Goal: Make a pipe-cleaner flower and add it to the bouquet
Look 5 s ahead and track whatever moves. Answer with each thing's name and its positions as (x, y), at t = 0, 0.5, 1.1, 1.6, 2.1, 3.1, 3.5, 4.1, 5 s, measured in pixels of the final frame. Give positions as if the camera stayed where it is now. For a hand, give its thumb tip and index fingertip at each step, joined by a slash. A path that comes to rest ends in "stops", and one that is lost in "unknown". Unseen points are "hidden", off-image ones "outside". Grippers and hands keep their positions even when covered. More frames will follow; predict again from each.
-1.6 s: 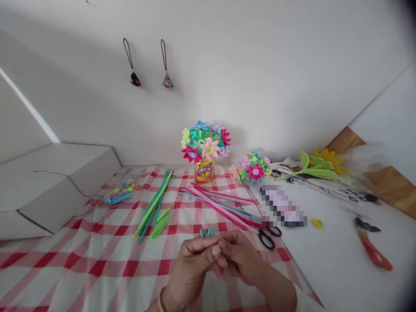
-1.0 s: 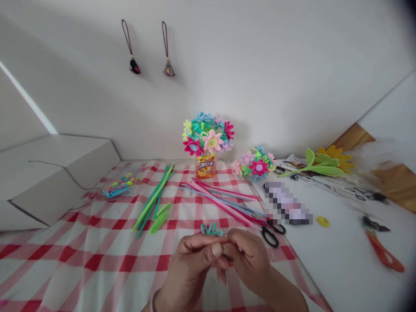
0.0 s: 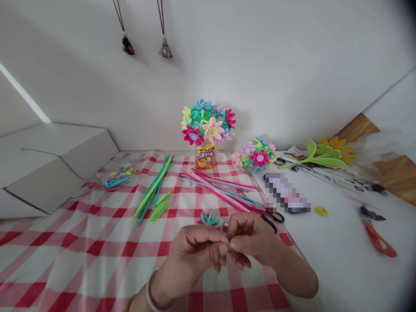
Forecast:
pink pipe-cleaner flower with yellow center and teal loops: (211, 223) (211, 223) (211, 223) (211, 223) (211, 223) (211, 223) (211, 223) (211, 223) (205, 232)
left hand: (229, 246)/(233, 258) (229, 248)/(237, 254) (223, 234)/(231, 227) (226, 235)/(233, 231) (225, 235)/(231, 228) (226, 236)/(231, 231) (225, 236)/(230, 231) (220, 235)/(230, 225) (189, 201)/(193, 210)
right hand: (230, 244)/(233, 243) (231, 243)/(231, 246) (229, 229)/(225, 226) (228, 228)/(227, 227) (228, 229)/(227, 225) (228, 229)/(228, 228) (232, 229)/(227, 228) (231, 223)/(225, 229) (213, 239)/(205, 237)

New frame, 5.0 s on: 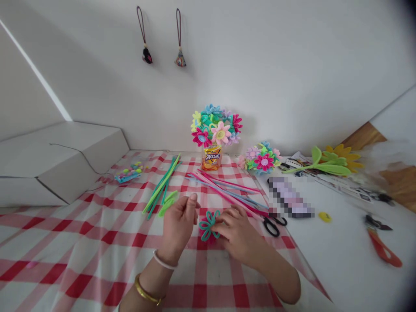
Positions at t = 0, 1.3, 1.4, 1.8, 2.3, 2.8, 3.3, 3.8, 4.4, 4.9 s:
pink pipe-cleaner flower with yellow center and teal loops: (210, 228) (221, 211) (223, 210) (229, 214) (225, 220) (224, 227) (224, 231) (225, 229) (215, 213) (219, 215)
left hand: (198, 198)/(200, 207) (215, 218)/(210, 201) (215, 220)/(213, 202) (216, 226)/(216, 203) (220, 214)/(225, 210) (222, 221)/(220, 216) (225, 227)/(223, 218) (228, 225)/(225, 219) (216, 209)/(209, 197) (225, 219)/(213, 195)
right hand: (218, 235)/(211, 233) (226, 218)/(226, 219) (226, 218)/(224, 220) (229, 218)/(226, 212) (228, 219)/(227, 223) (230, 227)/(228, 220) (229, 232)/(227, 225) (226, 231)/(227, 224) (239, 209)/(236, 210) (235, 214)/(230, 211)

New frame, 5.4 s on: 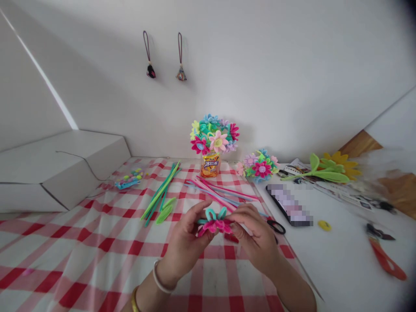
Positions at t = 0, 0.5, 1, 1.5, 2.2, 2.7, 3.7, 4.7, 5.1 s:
pink pipe-cleaner flower with yellow center and teal loops: (215, 224) (218, 229) (217, 227) (217, 226) (214, 221) (213, 225) (210, 217) (215, 228) (217, 232)
left hand: (216, 229)/(210, 202) (220, 234)/(216, 205) (220, 228)/(211, 198) (218, 227)/(206, 195) (216, 220)/(199, 192) (215, 225)/(204, 193) (214, 218)/(209, 211) (217, 228)/(209, 208) (220, 232)/(213, 211)
right hand: (232, 225)/(225, 222) (233, 222)/(229, 229) (233, 218)/(228, 217) (228, 224)/(222, 224) (228, 217)/(222, 219) (227, 221)/(223, 224) (225, 221)/(222, 223) (228, 225)/(228, 231) (227, 226)/(229, 235)

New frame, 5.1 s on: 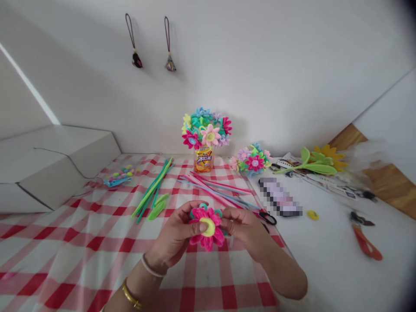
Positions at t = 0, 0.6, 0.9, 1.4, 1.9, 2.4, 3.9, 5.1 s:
left hand: (210, 226)/(204, 206) (211, 219)/(201, 202) (212, 219)/(202, 202) (210, 220)/(201, 197) (210, 228)/(208, 196) (212, 228)/(206, 193) (212, 219)/(203, 202) (213, 232)/(210, 199)
right hand: (218, 220)/(220, 228) (219, 220)/(220, 214) (222, 219)/(220, 223) (224, 223)/(219, 221) (219, 222)/(217, 224) (221, 217)/(220, 226) (219, 218)/(221, 217) (219, 221)/(220, 226)

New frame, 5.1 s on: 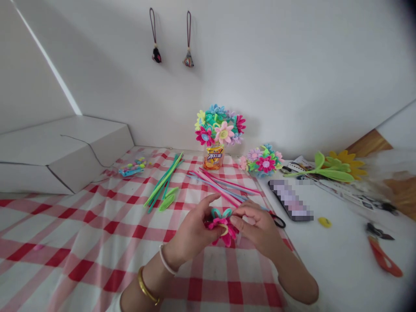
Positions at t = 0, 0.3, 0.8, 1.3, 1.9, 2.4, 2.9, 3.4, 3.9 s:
pink pipe-cleaner flower with yellow center and teal loops: (222, 227) (223, 234) (221, 227) (217, 216) (223, 226) (216, 215) (221, 226) (219, 217) (215, 210)
left hand: (224, 228)/(221, 195) (226, 236)/(226, 197) (225, 227)/(219, 191) (219, 211)/(212, 195) (227, 226)/(219, 200) (217, 212)/(213, 193) (223, 225)/(220, 203) (222, 217)/(214, 196) (218, 209)/(208, 195)
right hand: (231, 217)/(231, 223) (234, 219)/(237, 230) (237, 218)/(237, 225) (238, 209)/(232, 212) (233, 212)/(231, 216) (236, 212)/(231, 214) (236, 212)/(237, 220) (229, 218)/(232, 227) (235, 208)/(232, 209)

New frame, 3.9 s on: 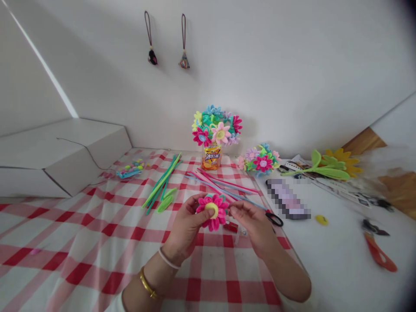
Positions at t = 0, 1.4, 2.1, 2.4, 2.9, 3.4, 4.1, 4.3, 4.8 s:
pink pipe-cleaner flower with yellow center and teal loops: (212, 211) (213, 218) (212, 211) (213, 211) (212, 212) (217, 218) (219, 219) (220, 221) (214, 214)
left hand: (215, 209)/(205, 195) (219, 219)/(211, 201) (217, 212)/(205, 195) (218, 212)/(206, 193) (218, 211)/(204, 195) (222, 219)/(210, 191) (218, 221)/(213, 193) (220, 223)/(217, 194) (216, 210)/(207, 196)
right hand: (231, 208)/(229, 209) (226, 216)/(223, 217) (232, 212)/(230, 215) (226, 219)/(227, 218) (224, 220)/(224, 226) (228, 217)/(226, 219) (234, 218)/(228, 215) (235, 213)/(232, 221) (231, 213)/(230, 210)

